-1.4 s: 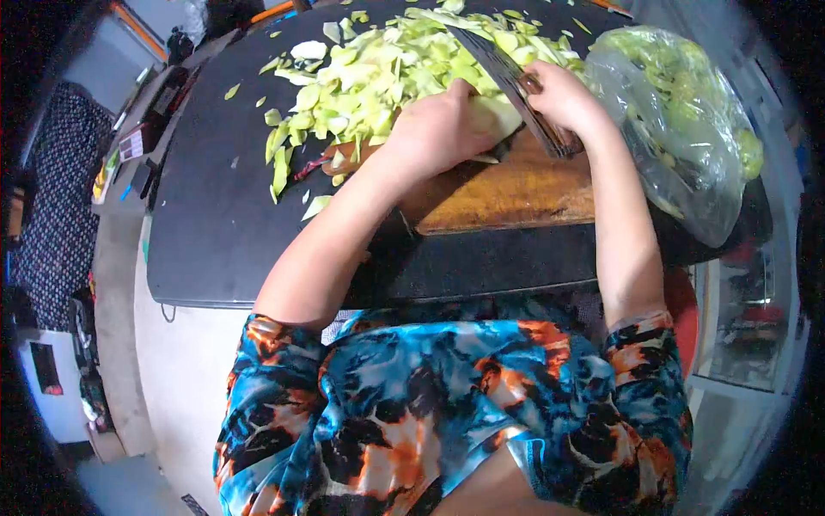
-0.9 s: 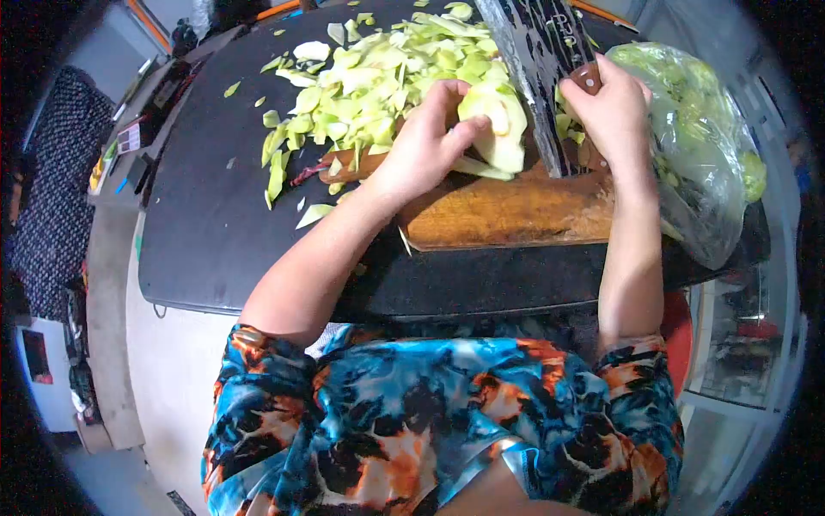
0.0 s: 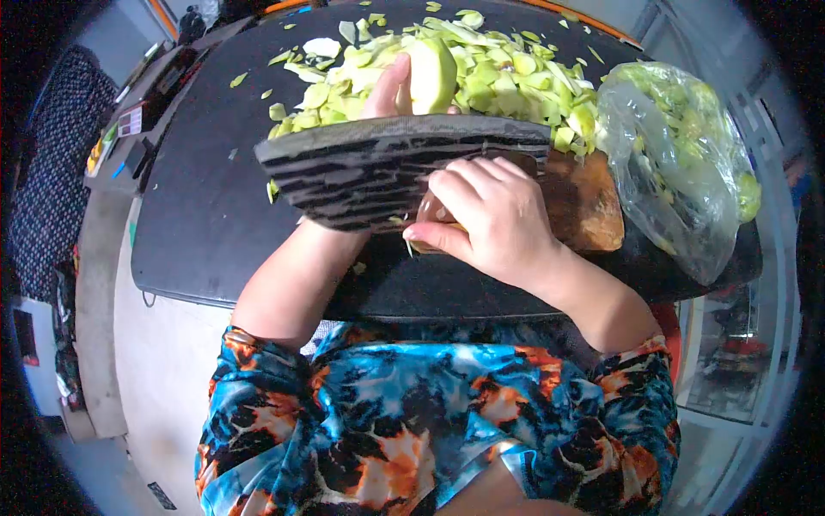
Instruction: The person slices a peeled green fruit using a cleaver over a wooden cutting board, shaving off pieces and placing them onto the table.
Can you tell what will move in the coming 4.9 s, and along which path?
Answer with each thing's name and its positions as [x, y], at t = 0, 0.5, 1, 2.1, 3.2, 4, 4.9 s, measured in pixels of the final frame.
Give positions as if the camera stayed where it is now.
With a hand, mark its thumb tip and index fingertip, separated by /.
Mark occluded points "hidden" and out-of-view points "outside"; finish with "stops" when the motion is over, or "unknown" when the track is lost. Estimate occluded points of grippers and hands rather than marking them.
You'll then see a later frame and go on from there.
cleaver with striped black blade: [387, 168] [393, 165] [505, 44] [371, 194] [400, 204] [427, 195] [551, 74]
peeled pale green fruit: [431, 77] [441, 78] [443, 99] [380, 99] [379, 114] [379, 124] [404, 138]
left hand: [395, 57]/[442, 65] [399, 62]/[445, 61] [427, 62]/[450, 79] [376, 98]/[392, 83] [392, 127]/[391, 102] [396, 146]/[395, 120] [414, 167]/[404, 120]
right hand: [414, 235]/[443, 195] [416, 232]/[452, 192] [505, 105]/[542, 117] [412, 256]/[451, 193] [463, 257]/[506, 202] [484, 249]/[519, 191] [560, 105]/[568, 114]

